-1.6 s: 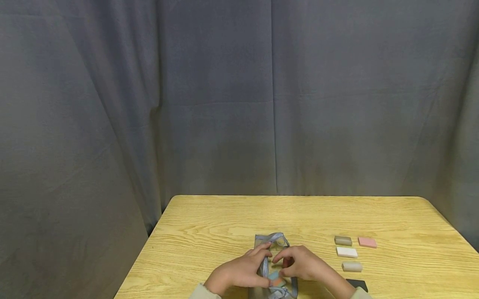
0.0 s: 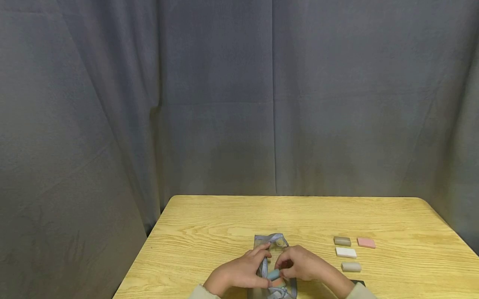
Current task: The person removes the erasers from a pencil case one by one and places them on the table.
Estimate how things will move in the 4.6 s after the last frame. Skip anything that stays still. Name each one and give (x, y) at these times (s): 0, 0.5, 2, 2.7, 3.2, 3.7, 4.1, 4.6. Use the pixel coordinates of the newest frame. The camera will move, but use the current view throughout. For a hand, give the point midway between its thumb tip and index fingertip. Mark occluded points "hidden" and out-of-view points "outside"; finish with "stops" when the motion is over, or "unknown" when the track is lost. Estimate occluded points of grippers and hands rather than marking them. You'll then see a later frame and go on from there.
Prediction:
light blue eraser: (274, 274) (275, 274) (284, 261) (295, 255) (304, 252) (319, 249) (330, 249) (341, 248)
right hand: (277, 266) (277, 266) (287, 253) (297, 248) (306, 246) (320, 244) (331, 245) (342, 245)

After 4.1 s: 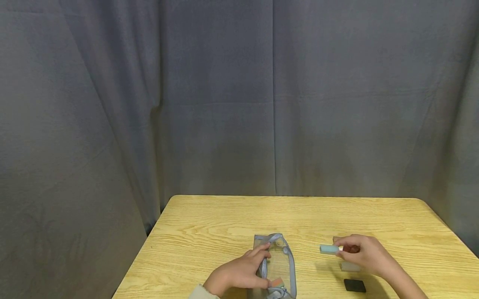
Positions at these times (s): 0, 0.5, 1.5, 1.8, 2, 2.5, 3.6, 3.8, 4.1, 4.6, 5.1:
light blue eraser: (329, 249) (340, 248) (362, 243) (366, 243) (368, 243) (372, 246) (371, 253) stops
right hand: (330, 245) (341, 245) (362, 240) (367, 239) (370, 240) (372, 242) (369, 246) (369, 247) (369, 247) (365, 242) (346, 240)

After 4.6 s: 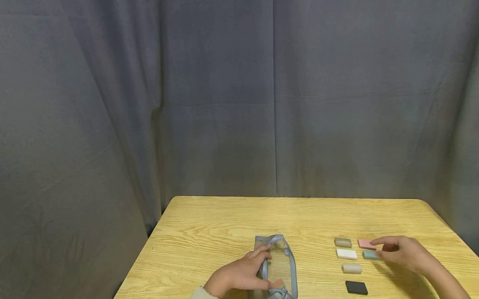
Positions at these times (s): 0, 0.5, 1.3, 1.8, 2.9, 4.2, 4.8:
right hand: (366, 243) (348, 241) (317, 247) (305, 251) (293, 256) (280, 269) (278, 272)

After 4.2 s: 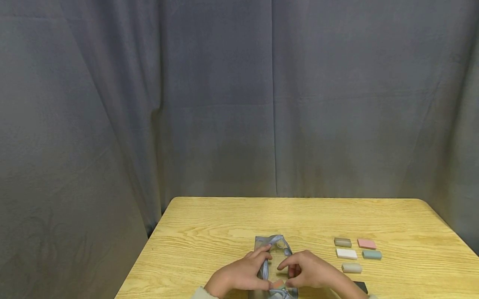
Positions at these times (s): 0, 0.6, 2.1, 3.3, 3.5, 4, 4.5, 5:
orange and green eraser: (278, 284) (278, 284) (278, 284) (290, 268) (294, 264) (308, 260) (320, 258) (335, 258)
right hand: (281, 269) (278, 272) (280, 276) (293, 259) (297, 256) (310, 252) (322, 251) (336, 252)

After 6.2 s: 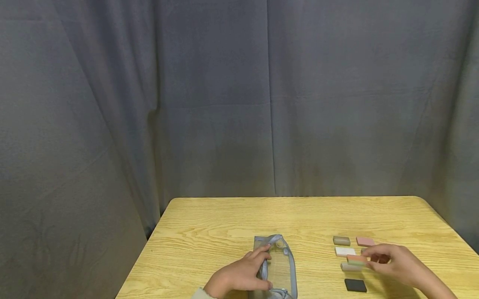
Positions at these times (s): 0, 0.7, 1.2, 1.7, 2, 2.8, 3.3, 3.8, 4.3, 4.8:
orange and green eraser: (358, 261) (368, 263) (375, 267) stops
right hand: (358, 255) (369, 257) (375, 259) (377, 261) (376, 260) (352, 250) (333, 251) (320, 252) (312, 255) (303, 257)

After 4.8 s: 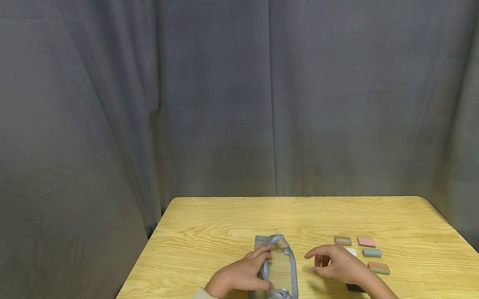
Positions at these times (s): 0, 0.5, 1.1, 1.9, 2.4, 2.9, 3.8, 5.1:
right hand: (304, 257) (299, 258) (292, 260) (287, 266) (284, 272) (283, 277) (282, 284) (280, 283)

